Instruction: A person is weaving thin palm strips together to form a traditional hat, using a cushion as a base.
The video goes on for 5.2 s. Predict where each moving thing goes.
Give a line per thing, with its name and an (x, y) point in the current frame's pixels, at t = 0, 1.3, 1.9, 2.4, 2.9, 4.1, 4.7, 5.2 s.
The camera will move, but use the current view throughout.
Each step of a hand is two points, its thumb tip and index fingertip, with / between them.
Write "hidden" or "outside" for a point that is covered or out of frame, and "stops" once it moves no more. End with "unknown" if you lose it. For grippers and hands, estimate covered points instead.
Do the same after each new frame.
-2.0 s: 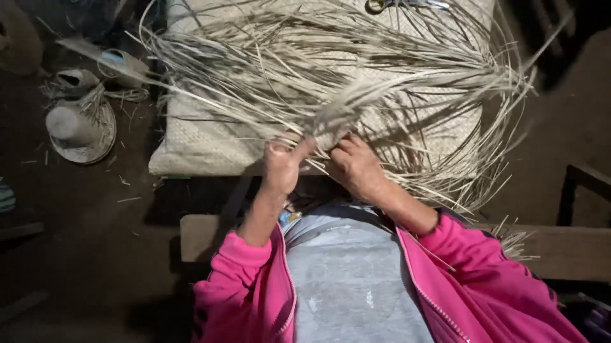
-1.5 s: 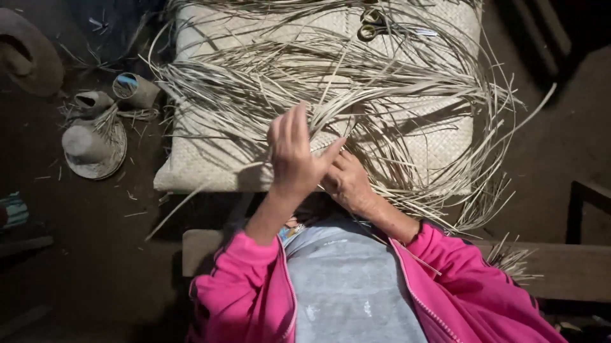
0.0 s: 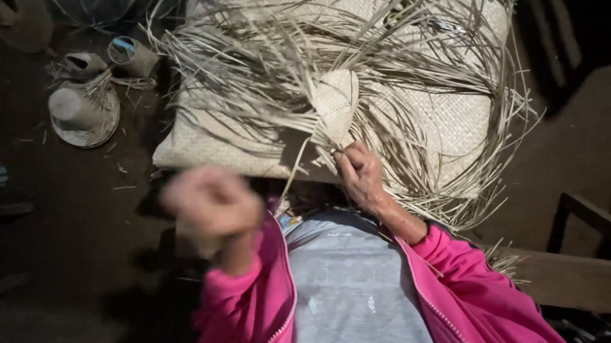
partly woven palm hat with loose strips: (334, 107) (364, 119) (360, 116) (357, 126) stops
left hand: (223, 170)/(215, 173) (335, 144)/(329, 141) (331, 147)/(323, 156) (323, 141)/(322, 157) (336, 141)/(331, 151) (319, 154)/(313, 156) (322, 162)/(320, 163) (327, 158)/(327, 157)
right hand: (339, 153)/(345, 169) (339, 163)/(350, 177) (344, 136)/(334, 134) (278, 182)/(283, 176) (338, 162)/(354, 184) (327, 164)/(347, 184) (328, 164)/(341, 185) (332, 173)/(350, 180)

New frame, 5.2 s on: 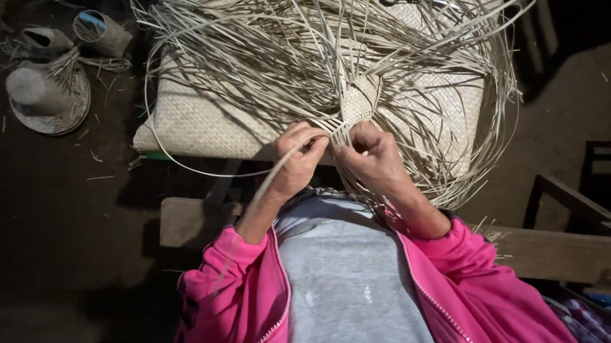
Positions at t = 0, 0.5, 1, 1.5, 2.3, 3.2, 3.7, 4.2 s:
left hand: (328, 135)/(328, 134) (320, 138)/(320, 137) (323, 131)/(317, 130) (314, 139)/(323, 139) (321, 138)/(322, 142) (325, 138)/(324, 141) (326, 135)/(325, 140) (326, 133)/(334, 138)
right hand: (333, 151)/(352, 158) (334, 138)/(329, 133) (312, 136)/(320, 136) (320, 153)/(323, 143) (321, 135)/(322, 128) (316, 140)/(320, 139) (327, 152)/(329, 148) (324, 142)/(329, 142)

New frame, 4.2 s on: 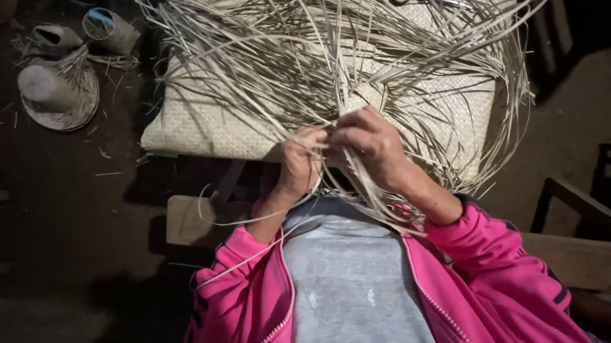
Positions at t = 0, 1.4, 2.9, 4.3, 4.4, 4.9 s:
left hand: (333, 135)/(341, 140) (335, 132)/(332, 136) (333, 130)/(331, 132) (325, 134)/(328, 131) stops
right hand: (331, 143)/(336, 144) (344, 145)/(337, 138) (336, 157)/(337, 155) (327, 128)/(324, 122) (325, 133)/(323, 129) (327, 123)/(328, 117)

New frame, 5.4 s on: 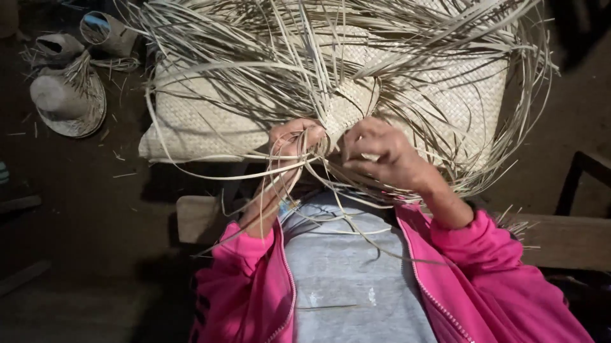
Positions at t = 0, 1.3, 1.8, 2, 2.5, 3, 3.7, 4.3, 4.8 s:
partly woven palm hat with loose strips: (347, 107) (347, 102) (343, 109) (344, 107) (350, 96) (345, 94) (334, 88) (344, 99) (343, 100)
left hand: (322, 129)/(324, 131) (336, 121)/(322, 119) (234, 80)/(240, 85) (183, 75)/(211, 83) (332, 123)/(316, 136) (326, 119)/(317, 121) (311, 113)/(311, 123) (317, 117)/(314, 125) (303, 148)/(301, 155)
right hand: (342, 165)/(348, 162) (329, 160)/(340, 161) (325, 167)/(341, 181) (324, 162)/(348, 175) (330, 152)/(328, 155) (329, 141)/(332, 131) (311, 123)/(311, 119) (336, 130)/(339, 126) (316, 141)/(331, 159)

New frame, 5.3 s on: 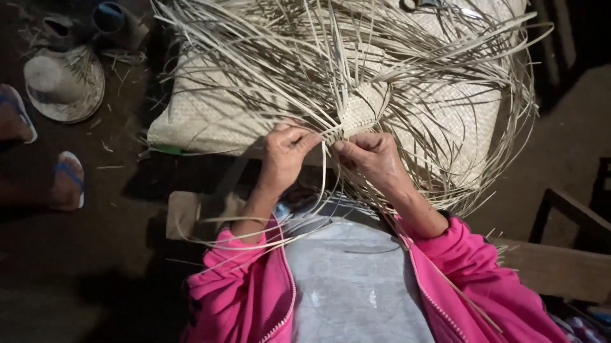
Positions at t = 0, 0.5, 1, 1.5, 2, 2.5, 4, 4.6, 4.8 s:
left hand: (321, 134)/(317, 137) (326, 139)/(327, 141) (325, 142)/(324, 141) (325, 140)/(324, 140) (331, 136)/(338, 140) (320, 138)/(320, 133) (318, 129)/(322, 132) (328, 141)/(331, 142) (329, 150)/(323, 141)
right hand: (334, 145)/(344, 160) (328, 149)/(344, 154) (360, 140)/(358, 140) (312, 139)/(312, 143) (314, 145)/(309, 139) (320, 156)/(320, 153) (328, 140)/(326, 139) (333, 156)/(334, 150) (327, 140)/(325, 143)

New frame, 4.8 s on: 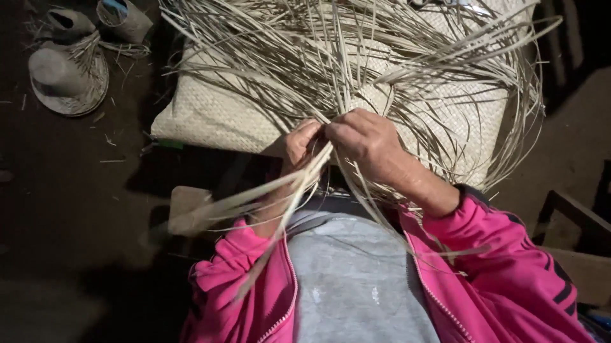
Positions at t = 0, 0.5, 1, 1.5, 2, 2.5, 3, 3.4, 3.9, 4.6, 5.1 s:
partly woven palm hat with loose strips: (366, 103) (364, 104) (365, 103) (364, 106) (363, 103) (363, 108) (367, 113) (362, 105) (358, 109) (360, 108) (361, 116)
left hand: (333, 144)/(327, 135) (336, 127)/(335, 133) (326, 126)/(331, 131) (333, 130)/(333, 132) (326, 131)/(328, 136) (336, 126)/(332, 127) (338, 134)/(333, 133) (328, 140)/(330, 133) (328, 123)/(327, 129) (329, 113)/(328, 120) (342, 130)/(327, 137)
right hand: (331, 133)/(330, 136) (332, 151)/(337, 149) (332, 130)/(329, 125) (336, 145)/(334, 147) (326, 132)/(328, 121) (341, 156)/(344, 156) (355, 147)/(346, 146) (349, 123)/(348, 124) (343, 158)/(350, 154) (323, 192)/(324, 176) (426, 139)/(493, 94)

